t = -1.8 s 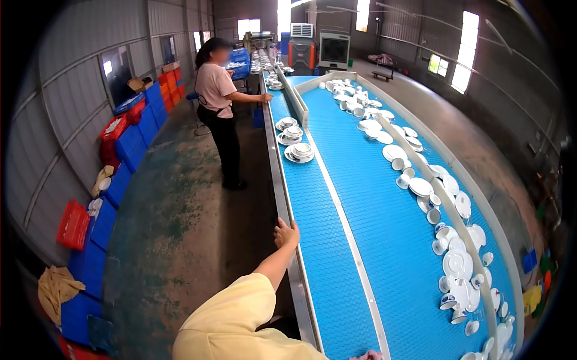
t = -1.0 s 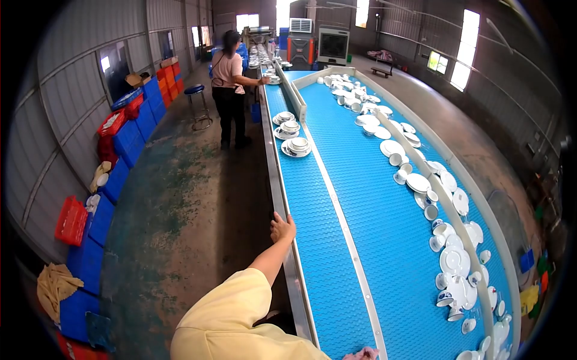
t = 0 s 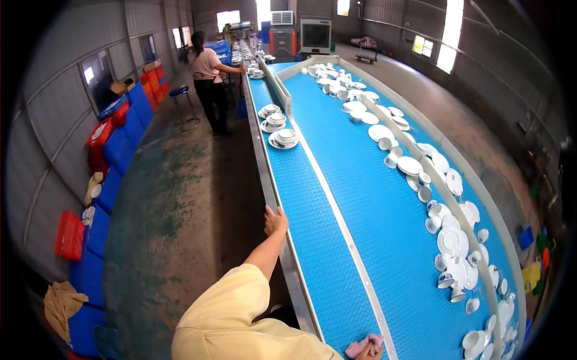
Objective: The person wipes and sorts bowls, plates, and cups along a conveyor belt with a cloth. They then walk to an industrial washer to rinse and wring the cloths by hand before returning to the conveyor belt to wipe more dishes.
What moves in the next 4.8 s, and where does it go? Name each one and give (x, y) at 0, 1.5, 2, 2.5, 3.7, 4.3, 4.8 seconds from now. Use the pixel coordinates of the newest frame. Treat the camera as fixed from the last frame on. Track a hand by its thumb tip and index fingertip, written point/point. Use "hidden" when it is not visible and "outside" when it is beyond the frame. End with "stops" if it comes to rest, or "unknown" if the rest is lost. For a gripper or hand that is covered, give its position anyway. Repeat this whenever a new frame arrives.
pink and green cloth: (362, 346) outside outside outside hidden hidden hidden
left hand: (279, 208)/(266, 206) (299, 238)/(297, 231) outside outside unknown
right hand: (370, 345)/(379, 342) outside outside outside unknown

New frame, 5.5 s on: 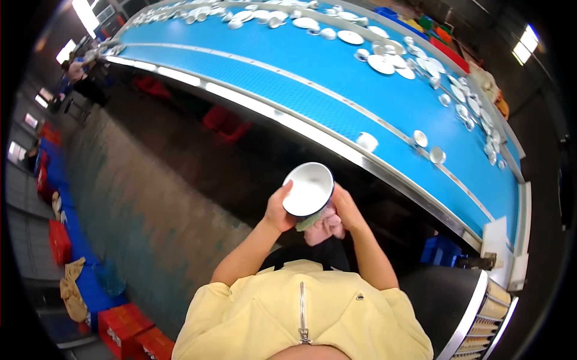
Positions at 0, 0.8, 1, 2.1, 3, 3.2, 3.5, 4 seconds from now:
pink and green cloth: (322, 227) (224, 64) (251, 42) (248, 64) (248, 64) (235, 56) (197, 46) (263, 18)
large white bowl with blue trim: (308, 189) (218, 46) (221, 29) (252, 44) (252, 44) (235, 40) (189, 37) (173, 50)
white plate with blue pattern: (306, 23) (306, 23) (306, 23) (245, 24) (231, 35) (204, 59) (188, 68) (179, 63)
left hand: (290, 180)/(308, 176) (209, 55)/(215, 56) (212, 36)/(222, 37) (230, 4)/(231, 2) (211, 21)/(214, 18) (190, 44)/(192, 43) (185, 51)/(188, 50) (173, 53)/(175, 51)
right hand: (335, 188)/(322, 183) (226, 66)/(222, 60) (245, 43)/(251, 40) (258, 56)/(267, 58) (258, 54)/(266, 56) (241, 50)/(250, 51) (194, 45)/(200, 45) (267, 12)/(266, 14)

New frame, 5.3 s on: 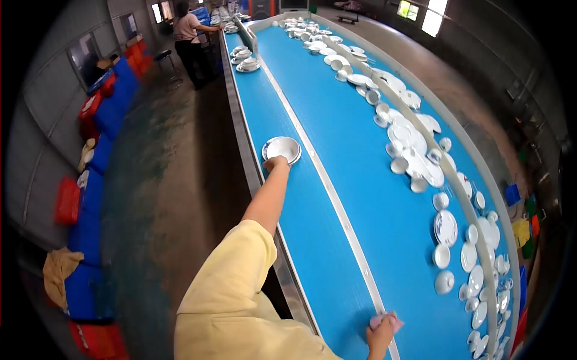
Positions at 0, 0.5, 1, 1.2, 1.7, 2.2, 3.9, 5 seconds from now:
pink and green cloth: (386, 321) (371, 268) (296, 190) (312, 181) (273, 163) (307, 211) outside hidden
large white bowl with blue trim: (282, 149) (250, 87) (252, 85) (252, 85) (252, 85) (252, 85) hidden hidden
white plate with blue pattern: (281, 152) (252, 89) (252, 89) (252, 89) (252, 89) (252, 89) hidden hidden
small white bowl: hidden hidden (302, 174) (303, 172) (288, 129) (260, 92) hidden hidden
left hand: (278, 155)/(274, 157) (259, 89)/(249, 98) (298, 177)/(309, 170) (308, 160)/(306, 170) (282, 123)/(294, 126) (252, 85)/(260, 88) (241, 278)/(241, 273) outside
right hand: (372, 328)/(385, 316) (357, 268)/(372, 265) (307, 170)/(308, 170) (292, 192)/(292, 180) (278, 162)/(278, 156) (313, 213)/(316, 210) outside outside

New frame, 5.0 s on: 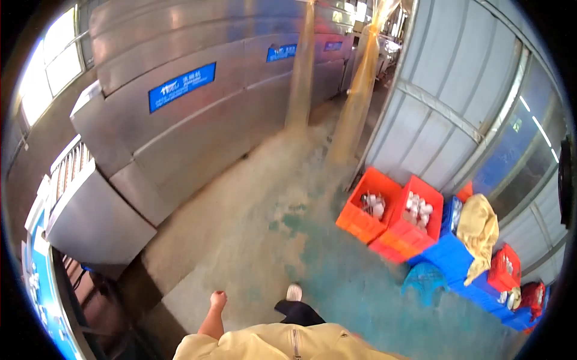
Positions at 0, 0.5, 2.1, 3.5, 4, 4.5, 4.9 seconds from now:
pink and green cloth: hidden (328, 178) (385, 102) (391, 63) (377, 52) (364, 56) (362, 56)
left hand: (227, 293)/(228, 293) (234, 239)/(234, 241) (327, 90)/(327, 91) (368, 80)/(366, 81) (370, 66)/(369, 67) (378, 71)/(378, 72) (386, 71)/(386, 72)
right hand: (340, 339)/(343, 337) (329, 179)/(334, 186) (384, 100)/(385, 102) (396, 61)/(393, 63) (380, 50)/(377, 51) (365, 55)/(363, 54) (362, 54)/(360, 54)

